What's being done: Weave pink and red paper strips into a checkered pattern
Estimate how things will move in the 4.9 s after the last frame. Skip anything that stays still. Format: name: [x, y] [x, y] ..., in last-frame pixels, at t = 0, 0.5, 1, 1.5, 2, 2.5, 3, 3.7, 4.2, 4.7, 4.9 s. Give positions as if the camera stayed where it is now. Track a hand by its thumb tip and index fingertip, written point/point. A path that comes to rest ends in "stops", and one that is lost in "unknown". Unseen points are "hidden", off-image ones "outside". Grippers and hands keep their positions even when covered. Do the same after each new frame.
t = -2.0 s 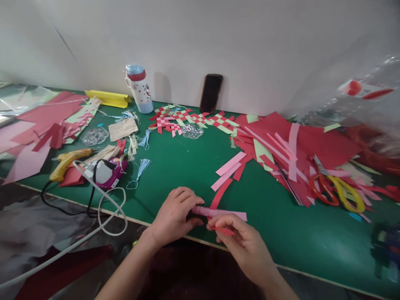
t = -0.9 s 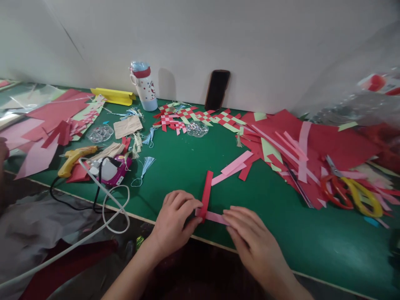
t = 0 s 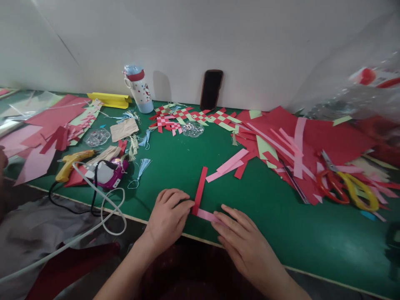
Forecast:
folded red paper strip: [200, 190] [200, 188] [196, 175] [211, 183] [212, 181] [212, 182] [214, 184] [212, 183] [214, 183] [216, 182] [220, 179]
folded pink paper strip: [211, 217] [215, 219] [215, 207] [211, 207] [212, 206] [220, 213] [230, 221] [229, 221] [230, 221] [232, 223] [234, 221]
wide pink paper strip: [232, 161] [232, 161] [232, 161] [232, 161] [232, 161] [232, 161] [232, 161] [247, 154] [240, 176] [247, 175] [249, 177]
left hand: [187, 209]/[196, 206] [194, 233]/[197, 214] [193, 220]/[193, 199] [199, 228]/[201, 208] [203, 232]/[205, 206] [202, 230]/[205, 205] [201, 229]/[206, 206] [202, 231]/[206, 205] [204, 228]/[206, 205] [213, 218]/[212, 203] [221, 210]/[217, 199]
right hand: [224, 233]/[211, 224] [226, 220]/[216, 207] [228, 181]/[222, 169] [213, 207]/[203, 199] [217, 210]/[205, 200] [243, 237]/[228, 223] [257, 169]/[246, 161] [257, 147]/[251, 150] [237, 182]/[237, 187] stops

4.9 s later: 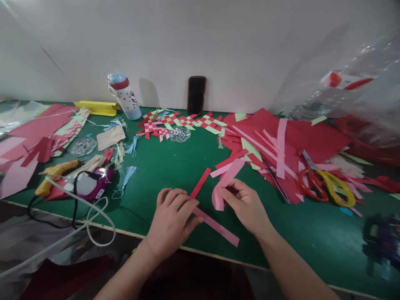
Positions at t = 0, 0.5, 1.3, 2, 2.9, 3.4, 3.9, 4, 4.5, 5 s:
folded red paper strip: [200, 184] [205, 179] [205, 179] [205, 179] [198, 185] [196, 185] [186, 190] [186, 190] [186, 190] [193, 191]
folded pink paper strip: [216, 226] [219, 228] [219, 228] [219, 228] [215, 226] [214, 226] [210, 224] [209, 224] [205, 222] [213, 225]
wide pink paper strip: [227, 181] [232, 185] [224, 189] [222, 188] [239, 160] stops
folded pink paper strip: [273, 142] [273, 142] [273, 142] [273, 142] [276, 140] [277, 138] [194, 195] [185, 198] [226, 220] [237, 204]
left hand: [203, 215]/[200, 204] [209, 204]/[205, 189] [201, 198]/[204, 199] [196, 199]/[200, 198] [190, 217]/[196, 207] [189, 217]/[196, 207] [195, 213]/[202, 212] [194, 208]/[201, 214] [198, 233]/[203, 233] [187, 219]/[193, 209]
right hand: [219, 187]/[221, 192] [228, 183]/[225, 193] [235, 178]/[232, 185] [241, 174]/[240, 187] unknown

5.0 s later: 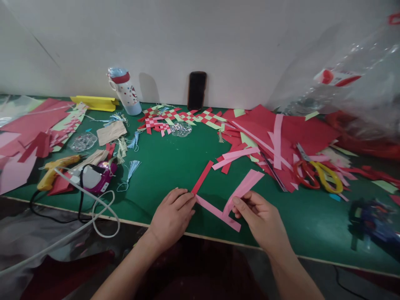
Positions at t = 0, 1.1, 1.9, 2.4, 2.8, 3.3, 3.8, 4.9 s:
folded red paper strip: [202, 178] [204, 176] [197, 171] [199, 177] [204, 178] stops
folded pink paper strip: [242, 190] [258, 164] [260, 161] stops
folded red paper strip: hidden hidden [233, 149] [243, 172] [235, 189] [243, 189] [261, 199] [248, 216]
left hand: [192, 209]/[198, 199] [194, 207]/[199, 201] [194, 204]/[200, 200] [194, 205]/[199, 201] [198, 204]/[200, 203] [198, 203]/[196, 203] [197, 203]/[196, 203] [196, 201]/[195, 205]
right hand: [234, 197]/[236, 205] [256, 168]/[258, 171] [248, 144]/[243, 145] [255, 182]/[257, 185] [251, 204]/[248, 200] [255, 204]/[254, 207] [267, 210]/[267, 213] [256, 223]/[249, 222]

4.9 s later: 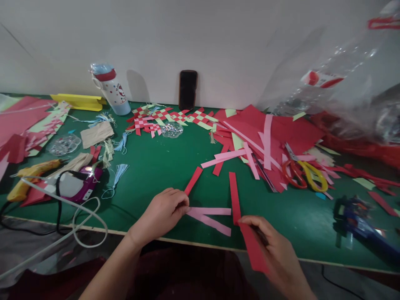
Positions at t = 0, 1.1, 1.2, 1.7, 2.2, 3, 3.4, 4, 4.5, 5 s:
folded pink paper strip: [209, 217] [217, 214] [218, 213] [228, 216] [197, 210] [212, 213] [213, 215] [221, 206] [224, 218] [225, 221]
folded red paper strip: [239, 219] [198, 225] [197, 225] [200, 209] [202, 206] [214, 218] [216, 219] [225, 217] [254, 221] [212, 236]
left hand: [186, 205]/[186, 210] [188, 228]/[193, 210] [188, 229]/[194, 211] [187, 230]/[194, 210] [189, 231]/[194, 211] [200, 210]/[202, 209] [201, 209]/[200, 212] [201, 211]/[201, 210] [199, 209]/[200, 210] [199, 207]/[199, 210]
right hand: [247, 226]/[240, 225] [208, 225]/[201, 226] [207, 222]/[199, 223] [198, 217]/[195, 213] [201, 208]/[199, 208] [221, 221]/[216, 220] [226, 223]/[221, 220] [236, 221]/[231, 218] [265, 229]/[261, 223] [230, 247]/[214, 238]

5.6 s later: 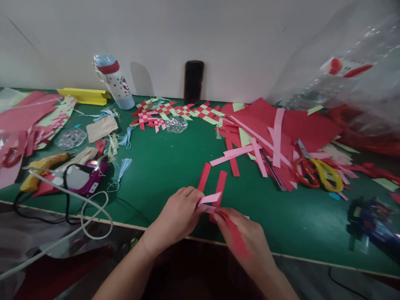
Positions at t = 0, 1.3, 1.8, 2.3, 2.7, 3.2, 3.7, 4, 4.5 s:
folded pink paper strip: [210, 200] [227, 214] [228, 215] [221, 212] [208, 209] stops
folded red paper strip: [216, 214] [216, 189] [214, 186] [210, 183] [209, 183] stops
left hand: [205, 205]/[204, 205] [198, 212]/[203, 206] [199, 210]/[205, 205] [201, 211]/[205, 206] [194, 219]/[200, 209] [192, 219]/[200, 210] [192, 218]/[200, 212] [193, 220]/[201, 214] [202, 235]/[204, 214]
right hand: [220, 215]/[213, 213] [220, 197]/[219, 181] [243, 215]/[229, 196] [243, 209]/[235, 198] [216, 204]/[205, 194] [211, 206]/[204, 195] [207, 209]/[202, 194] [215, 210]/[209, 197] [220, 213]/[212, 208]

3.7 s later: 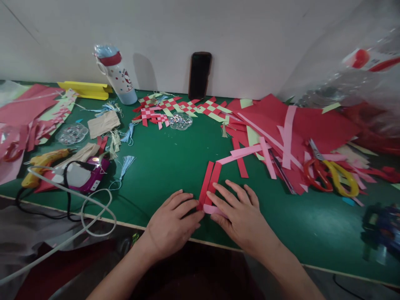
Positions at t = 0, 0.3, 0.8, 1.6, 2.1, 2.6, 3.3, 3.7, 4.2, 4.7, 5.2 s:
folded red paper strip: [205, 184] [206, 183] [206, 181] [206, 181] [206, 182] [204, 183] [205, 183] [205, 182] [207, 180] [207, 176] [206, 181]
folded pink paper strip: [213, 210] [215, 210] [213, 210] [214, 210] [224, 213] [230, 216] [231, 218] [212, 211] stops
left hand: [196, 220]/[204, 214] [197, 223]/[206, 216] [206, 238]/[208, 216] [207, 239]/[211, 215] [208, 241]/[210, 213] [205, 233]/[205, 209] [200, 227]/[206, 212] [200, 226]/[206, 212] [202, 215]/[210, 203] [198, 200]/[210, 197] [196, 212]/[205, 204]
right hand: [212, 211]/[207, 195] [220, 212]/[214, 198] [225, 216]/[217, 210] [225, 215]/[217, 210] [223, 195]/[211, 189] [209, 192]/[202, 185] [209, 191]/[203, 184] [223, 214]/[211, 206] [226, 223]/[212, 215] stops

